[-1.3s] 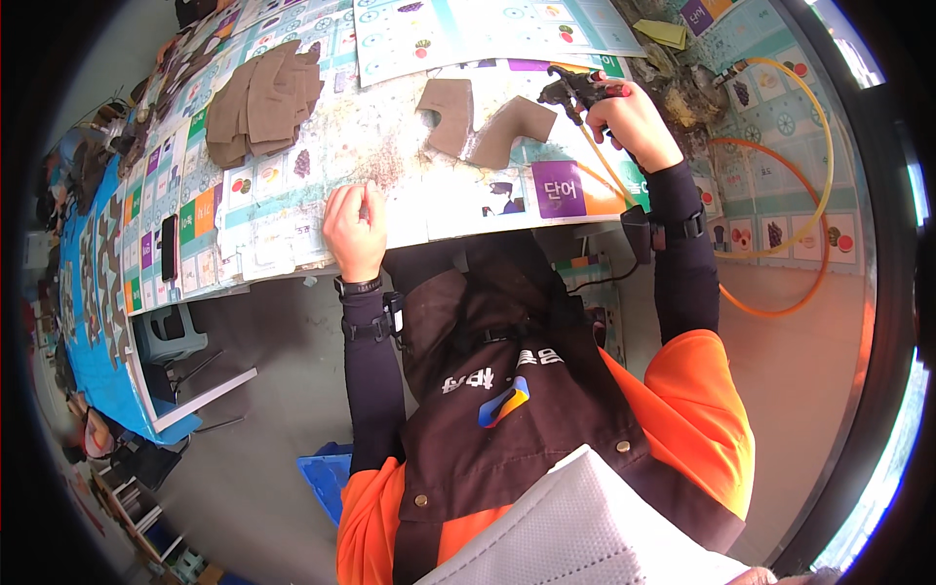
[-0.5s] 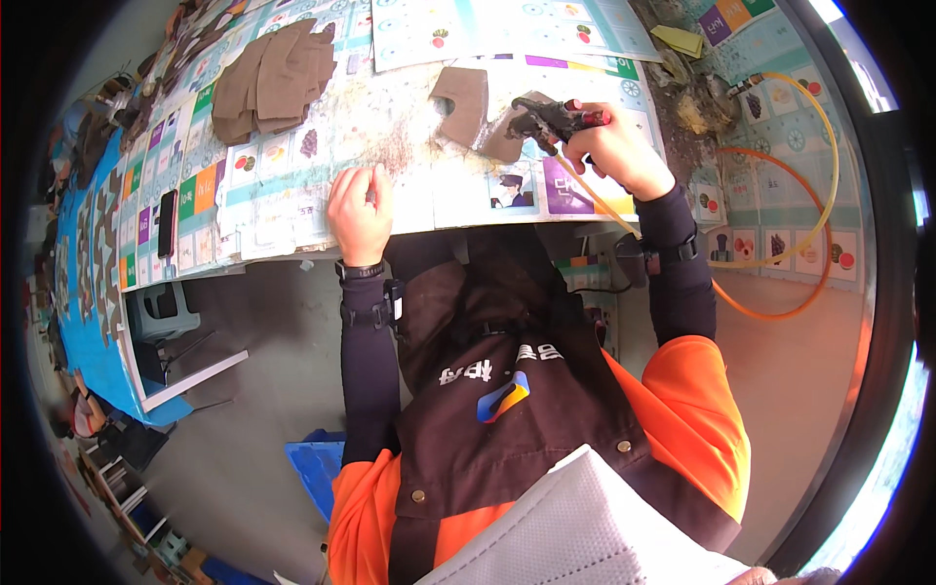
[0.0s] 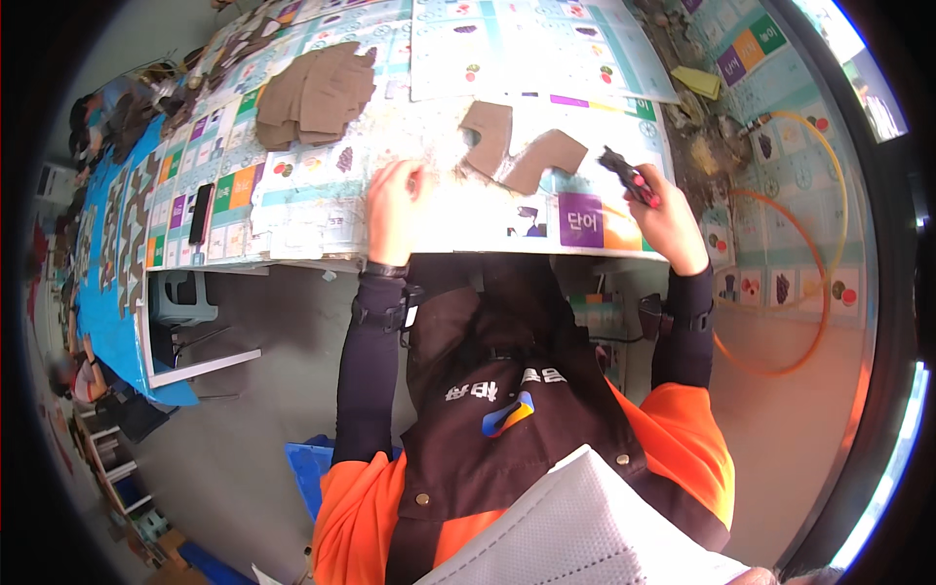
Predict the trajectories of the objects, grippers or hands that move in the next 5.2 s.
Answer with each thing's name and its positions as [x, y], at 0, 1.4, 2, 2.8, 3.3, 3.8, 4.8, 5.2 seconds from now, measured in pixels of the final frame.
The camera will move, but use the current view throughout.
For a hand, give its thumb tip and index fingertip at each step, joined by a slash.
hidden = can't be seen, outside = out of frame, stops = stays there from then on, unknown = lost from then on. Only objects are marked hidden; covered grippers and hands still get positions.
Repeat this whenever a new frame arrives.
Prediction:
black and red spray gun: [629, 175] [670, 212] [670, 212] [670, 212] [670, 212] [658, 199] [586, 98] [559, 88]
brown V-shaped fabric piece: [512, 167] [451, 16] stops
brown V-shaped fabric piece: hidden hidden [336, 70] [374, 107] [517, 157] [515, 167] [504, 167] [504, 167]
left hand: [424, 169]/[420, 171] [423, 17]/[424, 28] [316, 79]/[318, 51] [355, 111]/[346, 105] [494, 146]/[479, 129] [483, 161]/[476, 149] [388, 195]/[393, 185] [396, 196]/[399, 189]
right hand: [635, 202]/[635, 181] [647, 224]/[650, 205] [648, 217]/[645, 204] [556, 204]/[537, 167] [574, 138]/[585, 126] [656, 175]/[665, 154] [592, 114]/[586, 114] [565, 105]/[556, 106]

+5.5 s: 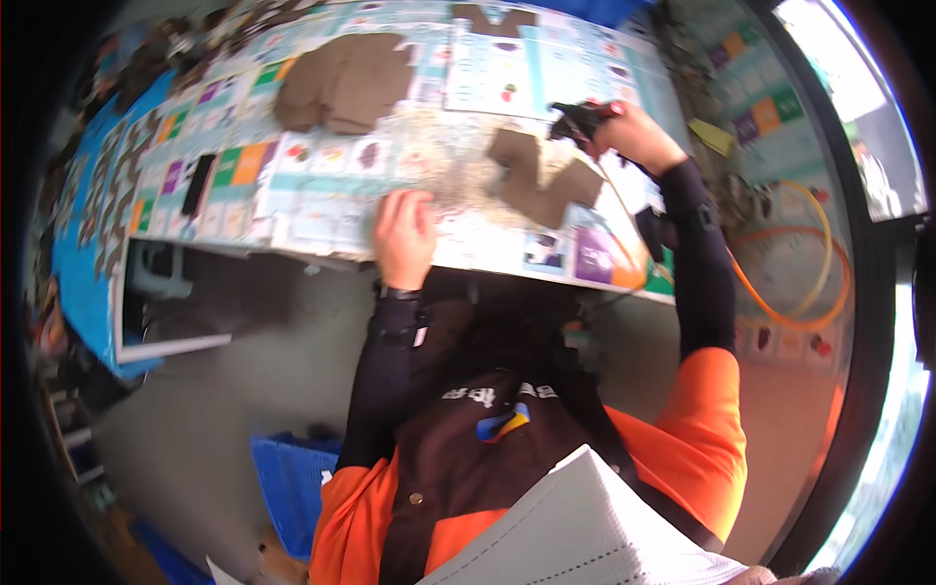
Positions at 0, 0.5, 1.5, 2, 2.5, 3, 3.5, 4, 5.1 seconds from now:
black and red spray gun: [584, 121] [576, 120] [573, 136] [573, 154] [573, 181] [583, 192] [577, 209] [596, 192] [622, 177]
right hand: [595, 143]/[592, 146] [593, 143]/[586, 142] [593, 163]/[599, 160] [597, 185]/[596, 178] [593, 212]/[598, 213] [596, 225]/[594, 216] [594, 238]/[585, 224] [610, 226]/[601, 210] [633, 207]/[633, 211]

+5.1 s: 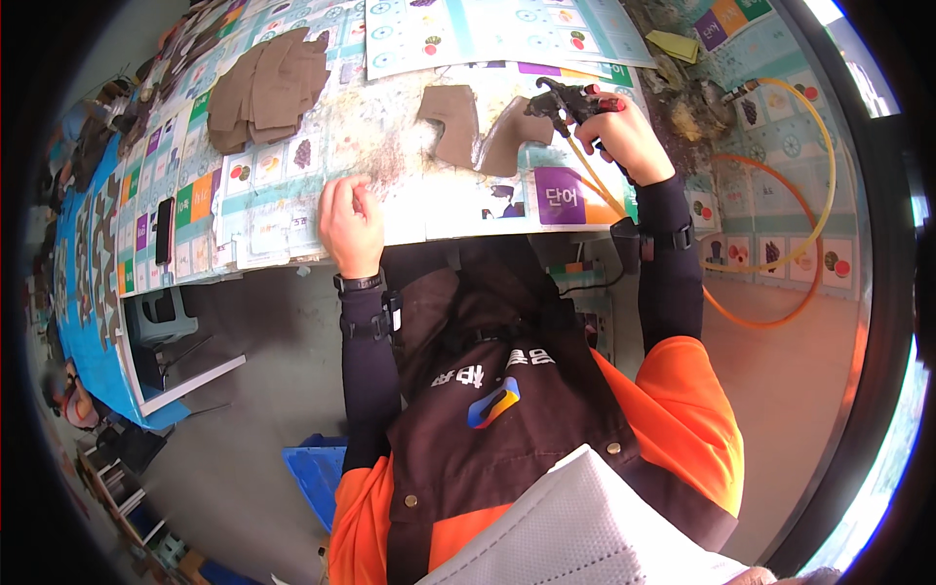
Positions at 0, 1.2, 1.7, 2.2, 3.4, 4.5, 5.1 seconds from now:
black and red spray gun: [572, 104] [642, 161] [651, 162] [651, 162] [651, 162] [645, 161] [537, 54]
brown V-shaped fabric piece: [480, 151] [497, 126] [413, 40] [390, 44] stops
brown V-shaped fabric piece: hidden hidden hidden hidden [484, 103] [479, 145] [479, 145]
left hand: [359, 190]/[363, 182] [469, 102]/[458, 107] [381, 43]/[380, 48] [357, 40]/[354, 34] [446, 82]/[434, 82] [377, 175]/[374, 166] [376, 178]/[376, 172]
right hand: [589, 133]/[590, 138] [656, 184]/[663, 145] [633, 183]/[637, 163] [629, 180]/[629, 166] [629, 179]/[629, 175] [660, 196]/[660, 154] [560, 84]/[533, 73]

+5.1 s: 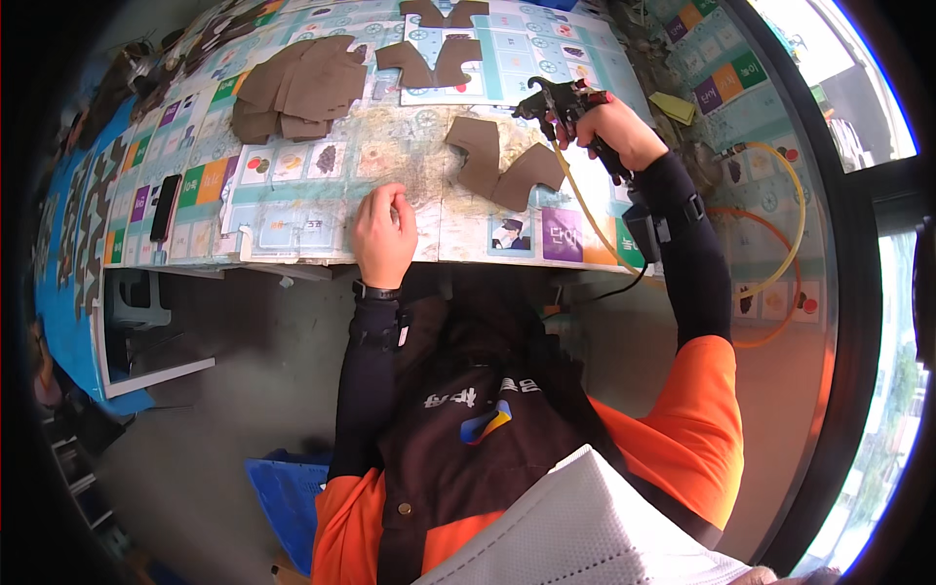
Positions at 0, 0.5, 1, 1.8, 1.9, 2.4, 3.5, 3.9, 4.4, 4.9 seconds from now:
black and red spray gun: [565, 105] [545, 99] [534, 108] [535, 120] [536, 121] [537, 146] [551, 179] [561, 174] [581, 157] [595, 145]
right hand: [581, 134]/[558, 122] [561, 118]/[554, 118] [553, 125]/[558, 132] [558, 142]/[561, 150] [561, 151]/[566, 156] [561, 169]/[567, 174] [568, 207]/[561, 207] [578, 206]/[572, 211] [585, 187]/[583, 191] [600, 168]/[597, 172]

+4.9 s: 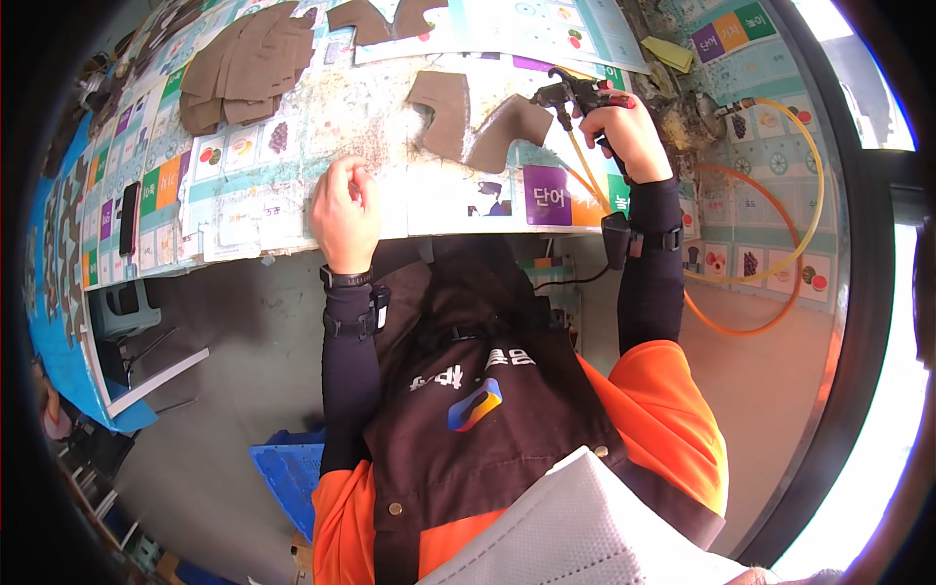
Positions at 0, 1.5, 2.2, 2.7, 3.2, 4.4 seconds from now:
black and red spray gun: [582, 95] [549, 167] [523, 172] [644, 170] [640, 181] [640, 181]
brown V-shaped fabric piece: [468, 145] [468, 145] [468, 145] [503, 123] outside outside
left hand: [361, 171]/[359, 163] [401, 138]/[399, 129] [393, 148]/[392, 139] [492, 89]/[485, 81] outside [249, 40]/[271, 9]
right hand: [589, 121]/[586, 125] [572, 193]/[563, 177] [541, 200]/[528, 175] [647, 193]/[659, 161] [626, 199]/[637, 185] [622, 190]/[623, 185]

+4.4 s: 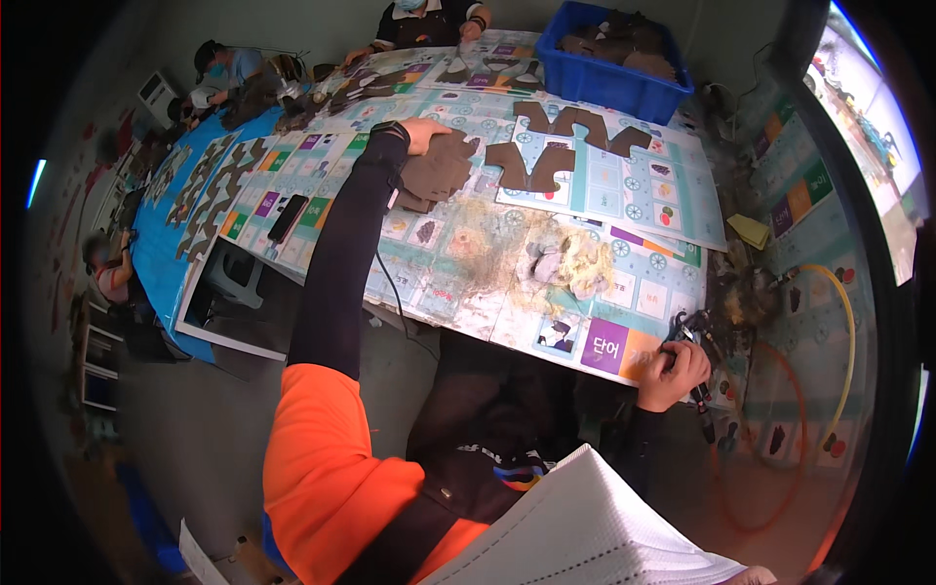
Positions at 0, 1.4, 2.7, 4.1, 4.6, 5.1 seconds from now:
black and red spray gun: [692, 344] [692, 344] [683, 312] [603, 234] [597, 248] [593, 261]
brown V-shaped fabric piece: [443, 156] [564, 266] [560, 283] stops
left hand: [427, 146]/[447, 127] [550, 248]/[544, 242] [481, 267]/[486, 255] [478, 274]/[484, 270] stops
right hand: [669, 353]/[670, 349] [612, 295]/[617, 280] [682, 334]/[686, 312] [612, 255]/[616, 260] [612, 273]/[613, 274] [606, 288]/[605, 282]

